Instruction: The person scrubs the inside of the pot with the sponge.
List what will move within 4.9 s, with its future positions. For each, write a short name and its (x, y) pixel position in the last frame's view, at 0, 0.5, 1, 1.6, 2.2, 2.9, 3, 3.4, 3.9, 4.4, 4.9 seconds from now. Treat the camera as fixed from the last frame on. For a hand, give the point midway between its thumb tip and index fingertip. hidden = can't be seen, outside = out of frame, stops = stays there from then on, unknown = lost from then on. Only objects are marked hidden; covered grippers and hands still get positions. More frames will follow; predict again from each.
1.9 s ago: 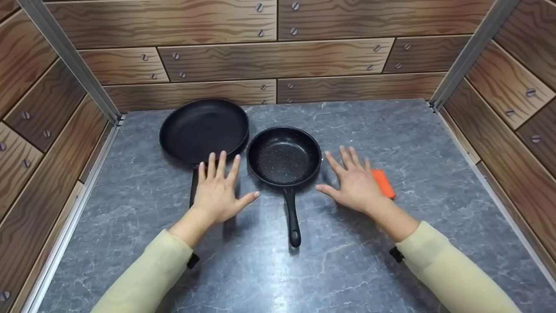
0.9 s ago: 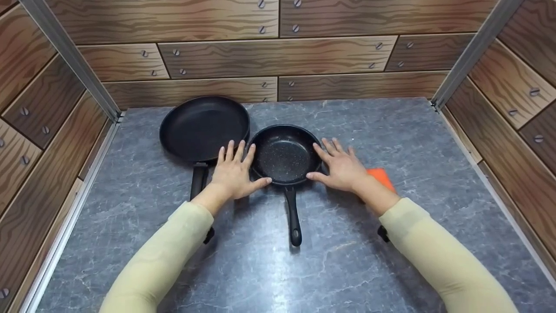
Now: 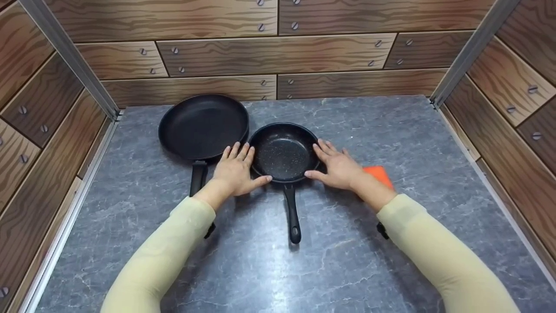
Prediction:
small black speckled frying pan: (284, 156) (284, 156) (279, 165) (275, 173) stops
right hand: (317, 163) (317, 165) (312, 173) (309, 180) (309, 182) (309, 181) (309, 182) (309, 181) (336, 172) (366, 179) (374, 186)

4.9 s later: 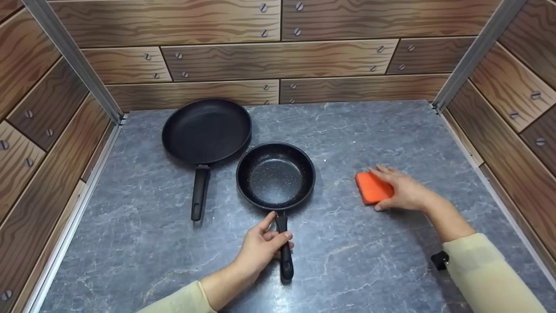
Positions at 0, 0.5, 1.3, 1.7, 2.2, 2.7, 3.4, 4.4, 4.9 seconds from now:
orange sponge: (374, 187) (374, 187) (336, 173) (308, 177) (304, 183) (301, 188) (292, 193) (274, 197) (264, 197)
right hand: (376, 191) (380, 191) (337, 181) (312, 185) (308, 189) (307, 194) (298, 199) (282, 203) (271, 202)

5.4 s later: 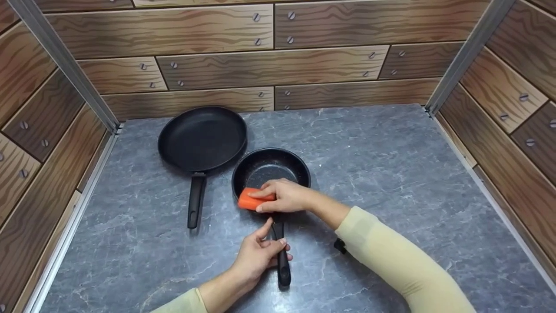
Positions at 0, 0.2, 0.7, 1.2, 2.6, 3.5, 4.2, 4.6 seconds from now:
orange sponge: (255, 200) (253, 196) (250, 193) (249, 186) (251, 172) (256, 165) (266, 159) (269, 157)
right hand: (263, 205) (261, 202) (260, 199) (256, 195) (262, 185) (265, 177) (274, 171) (278, 169)

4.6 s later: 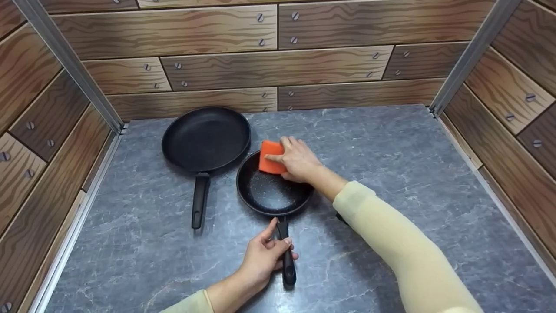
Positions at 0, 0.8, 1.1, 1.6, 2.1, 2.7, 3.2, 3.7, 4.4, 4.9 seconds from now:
orange sponge: (273, 157) (285, 155) (288, 156) (291, 157) (301, 160) (306, 168) (306, 170) (306, 172) (307, 181) (305, 189)
right hand: (282, 169) (296, 166) (296, 167) (299, 164) (307, 167) (311, 175) (312, 178) (311, 180) (315, 187) (313, 196)

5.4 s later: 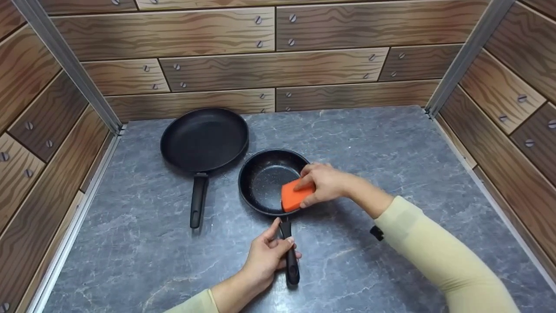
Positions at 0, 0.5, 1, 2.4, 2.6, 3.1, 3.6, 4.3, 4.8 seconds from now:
orange sponge: (297, 195) (292, 196) (286, 196) (265, 189) (265, 188) (265, 184) (267, 179) (275, 173) (280, 174)
right hand: (305, 201) (300, 203) (294, 204) (271, 197) (271, 196) (271, 191) (272, 186) (280, 181) (285, 181)

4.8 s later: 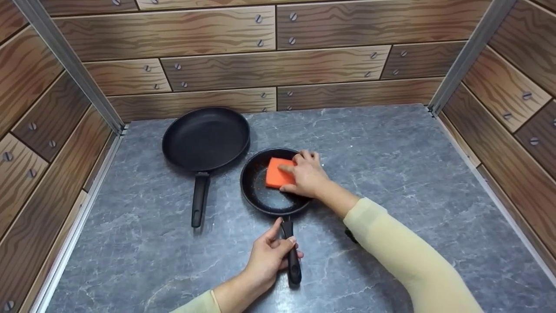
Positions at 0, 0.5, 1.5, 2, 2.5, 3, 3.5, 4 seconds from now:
orange sponge: (281, 173) (284, 177) (286, 189) (281, 194) (272, 191) (266, 184) (270, 176) (277, 172)
right hand: (287, 181) (291, 185) (293, 196) (288, 201) (280, 199) (273, 191) (278, 184) (285, 181)

